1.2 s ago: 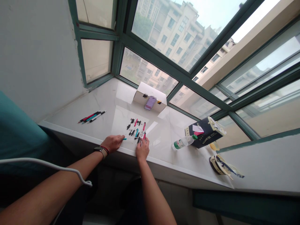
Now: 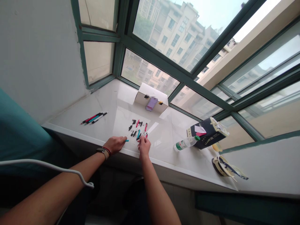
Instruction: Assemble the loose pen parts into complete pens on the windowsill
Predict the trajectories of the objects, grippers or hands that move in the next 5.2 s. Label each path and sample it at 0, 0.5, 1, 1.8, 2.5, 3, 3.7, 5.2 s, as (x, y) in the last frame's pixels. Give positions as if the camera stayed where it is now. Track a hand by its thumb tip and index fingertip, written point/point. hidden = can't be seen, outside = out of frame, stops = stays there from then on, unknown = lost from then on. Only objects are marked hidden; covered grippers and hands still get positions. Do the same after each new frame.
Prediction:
teal pen barrel: (127, 141) (126, 140) (126, 140) (129, 140) (129, 140) (141, 137) (131, 138) (130, 139)
right hand: (143, 136)/(140, 139) (148, 138)/(148, 143) (148, 142)/(148, 141) (136, 137)/(133, 144) (138, 137)/(134, 143) (144, 138)/(140, 142) (137, 137)/(133, 141) (135, 137)/(133, 141)

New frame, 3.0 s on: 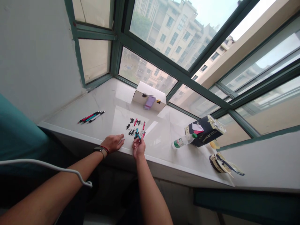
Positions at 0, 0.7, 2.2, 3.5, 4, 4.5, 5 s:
teal pen barrel: (139, 136) (128, 137) (128, 138) (127, 135) stops
right hand: (142, 136)/(137, 141) (135, 136)/(130, 140) (133, 136)/(131, 140) (150, 135)/(150, 134) (151, 134)/(150, 133) (147, 136)/(146, 137) (149, 138)/(148, 137)

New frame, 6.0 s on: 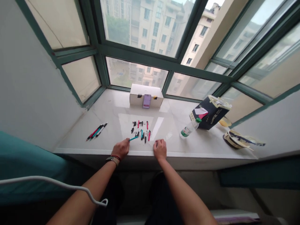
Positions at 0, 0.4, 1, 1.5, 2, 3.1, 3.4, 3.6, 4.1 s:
teal pen barrel: (134, 138) (129, 136) (125, 136) (128, 136) stops
white pen with black grip: (102, 130) (102, 130) (102, 130) (102, 130) (102, 130) (101, 128) (105, 131) (110, 131) (134, 142)
left hand: (129, 142)/(130, 141) (127, 141)/(127, 139) (125, 139)/(123, 137) (126, 139)/(125, 139) (125, 140)/(124, 142) (103, 131)/(101, 130) (104, 133)/(102, 134) (109, 135)/(107, 136) (132, 144)/(133, 142)

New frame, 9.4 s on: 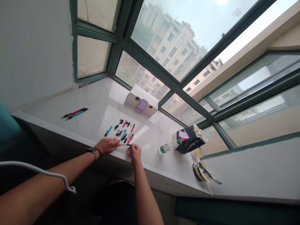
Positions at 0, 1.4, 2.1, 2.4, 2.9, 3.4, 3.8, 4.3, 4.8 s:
right hand: (133, 144)/(131, 148) (133, 144)/(130, 149) (133, 144)/(132, 149) (135, 142)/(132, 150) (134, 144)/(133, 147) (135, 143)/(135, 143) (137, 136)/(136, 135) (141, 138)/(140, 136) (139, 141)/(133, 145)

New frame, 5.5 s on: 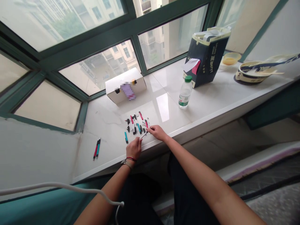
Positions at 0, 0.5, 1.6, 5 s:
white pen with black grip: (142, 137) (143, 138) (147, 160) (156, 223)
left hand: (141, 140)/(140, 142) (141, 140)/(140, 146) (148, 167)/(153, 168) outside
right hand: (147, 129)/(152, 135) (146, 130)/(151, 135) (147, 151)/(145, 152) (162, 210)/(165, 201)

